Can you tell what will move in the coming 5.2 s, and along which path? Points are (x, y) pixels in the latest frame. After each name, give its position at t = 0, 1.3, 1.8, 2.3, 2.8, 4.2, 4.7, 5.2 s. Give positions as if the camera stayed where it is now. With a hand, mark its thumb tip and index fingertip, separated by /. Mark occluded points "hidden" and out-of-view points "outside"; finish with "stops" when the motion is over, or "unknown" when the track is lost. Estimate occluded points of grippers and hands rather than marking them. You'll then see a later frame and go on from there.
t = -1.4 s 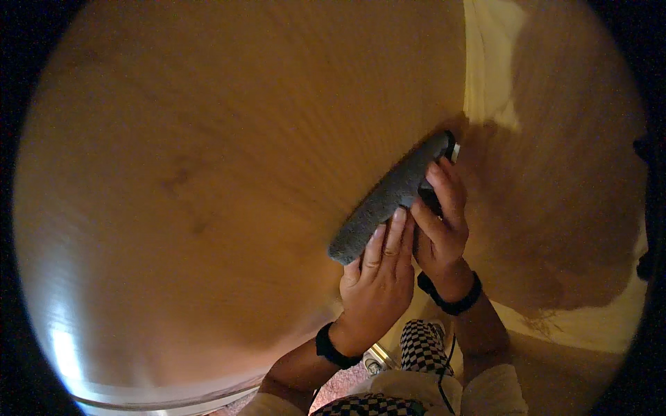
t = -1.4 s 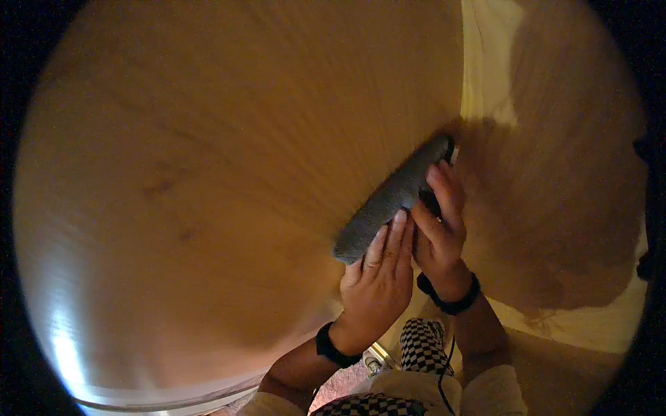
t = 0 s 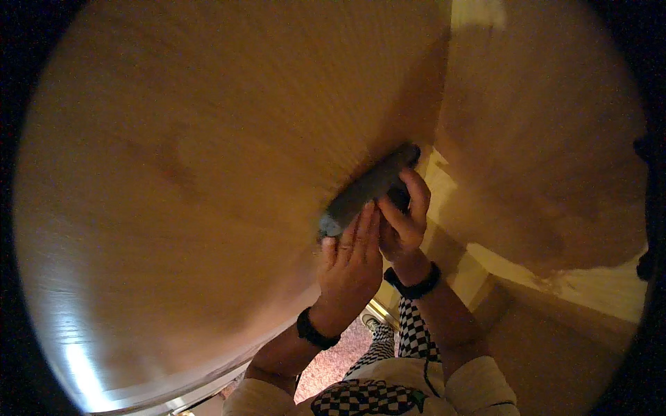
folded gray cleaning cloth: (369, 190) (346, 241) (290, 247) (309, 282) (288, 286) (201, 283) (155, 278) (155, 277)
left hand: (369, 245)/(369, 213) (343, 280)/(345, 258) (304, 287)/(296, 265) (306, 310)/(306, 291) (294, 311)/(290, 294) (232, 318)/(210, 298) (201, 315)/(169, 294) (195, 313)/(165, 294)
right hand: (377, 208)/(375, 195) (354, 263)/(352, 255) (309, 277)/(301, 265) (325, 298)/(310, 294) (305, 304)/(288, 299) (231, 316)/(208, 302) (189, 323)/(158, 299) (187, 312)/(155, 291)

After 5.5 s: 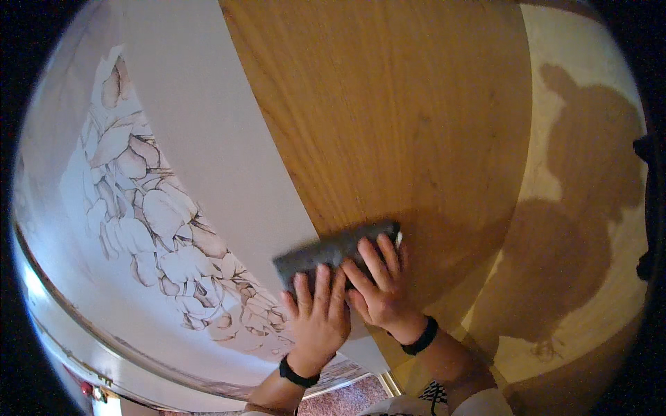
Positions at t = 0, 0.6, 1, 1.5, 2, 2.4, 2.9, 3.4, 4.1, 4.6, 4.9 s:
folded gray cleaning cloth: (336, 256) (354, 256) (383, 284) (395, 275) (388, 206) (387, 161) (398, 172) (412, 192) (448, 148) (471, 171) (484, 108)
left hand: (342, 298)/(340, 269) (358, 297)/(355, 271) (380, 317)/(382, 297) (387, 311)/(393, 288) (392, 263)/(392, 228) (393, 232)/(396, 186) (394, 233)/(390, 189) (411, 238)/(414, 198) (451, 196)/(450, 157) (471, 210)/(477, 178) (498, 157)/(496, 126)
right hand: (347, 290)/(345, 261) (367, 287)/(365, 263) (389, 307)/(388, 290) (396, 294)/(394, 279) (405, 233)/(397, 210) (410, 190)/(398, 168) (408, 205)/(397, 181) (430, 209)/(419, 197) (467, 168)/(453, 155) (487, 186)/(478, 178) (512, 130)/(500, 116)

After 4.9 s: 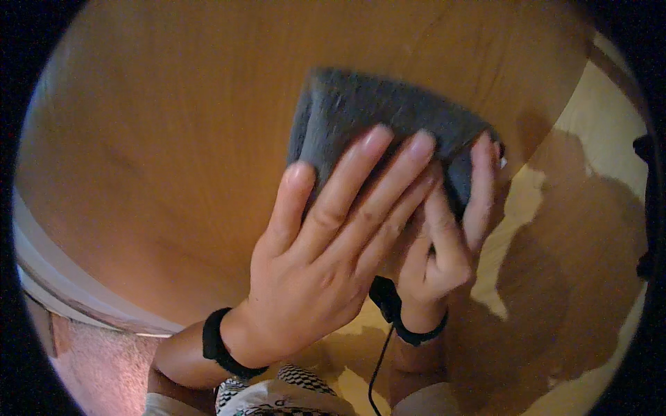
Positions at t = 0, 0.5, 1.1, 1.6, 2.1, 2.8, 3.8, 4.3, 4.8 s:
folded gray cleaning cloth: (390, 140) (401, 249) (465, 206) (429, 148) (500, 26) (379, 239) (354, 306) (323, 290) (268, 318)
left hand: (361, 239)/(396, 184) (369, 301)/(401, 267) (442, 267)/(465, 221) (395, 266)/(429, 199) (493, 185)/(525, 89) (318, 332)/(373, 284) (327, 338)/(346, 317) (298, 334)/(316, 308) (248, 344)/(254, 326)
right hand: (423, 210)/(414, 172) (420, 278)/(414, 262) (482, 235)/(480, 207) (457, 215)/(453, 184) (532, 100)/(546, 76) (378, 299)/(399, 269) (355, 318)/(364, 308) (323, 321)/(324, 304) (272, 337)/(266, 326)

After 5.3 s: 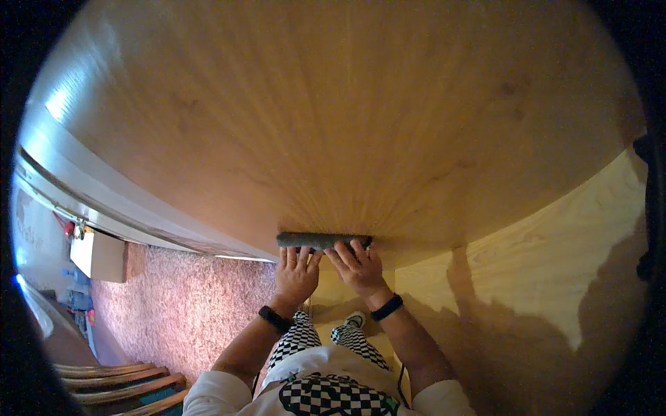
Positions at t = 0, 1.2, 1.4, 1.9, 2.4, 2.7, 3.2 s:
folded gray cleaning cloth: (324, 241) (301, 222) (314, 239) (439, 188) (532, 228) (560, 243) (626, 199)
left hand: (314, 261)/(320, 246) (297, 248)/(300, 233) (306, 261)/(313, 246) (400, 230)/(428, 209) (498, 262)/(524, 240) (529, 268)/(551, 248) (598, 228)/(618, 206)
right hand: (336, 259)/(327, 250) (320, 248)/(306, 233) (333, 259)/(320, 244) (445, 223)/(445, 205) (534, 266)/(537, 251) (545, 271)/(557, 256) (609, 227)/(624, 211)

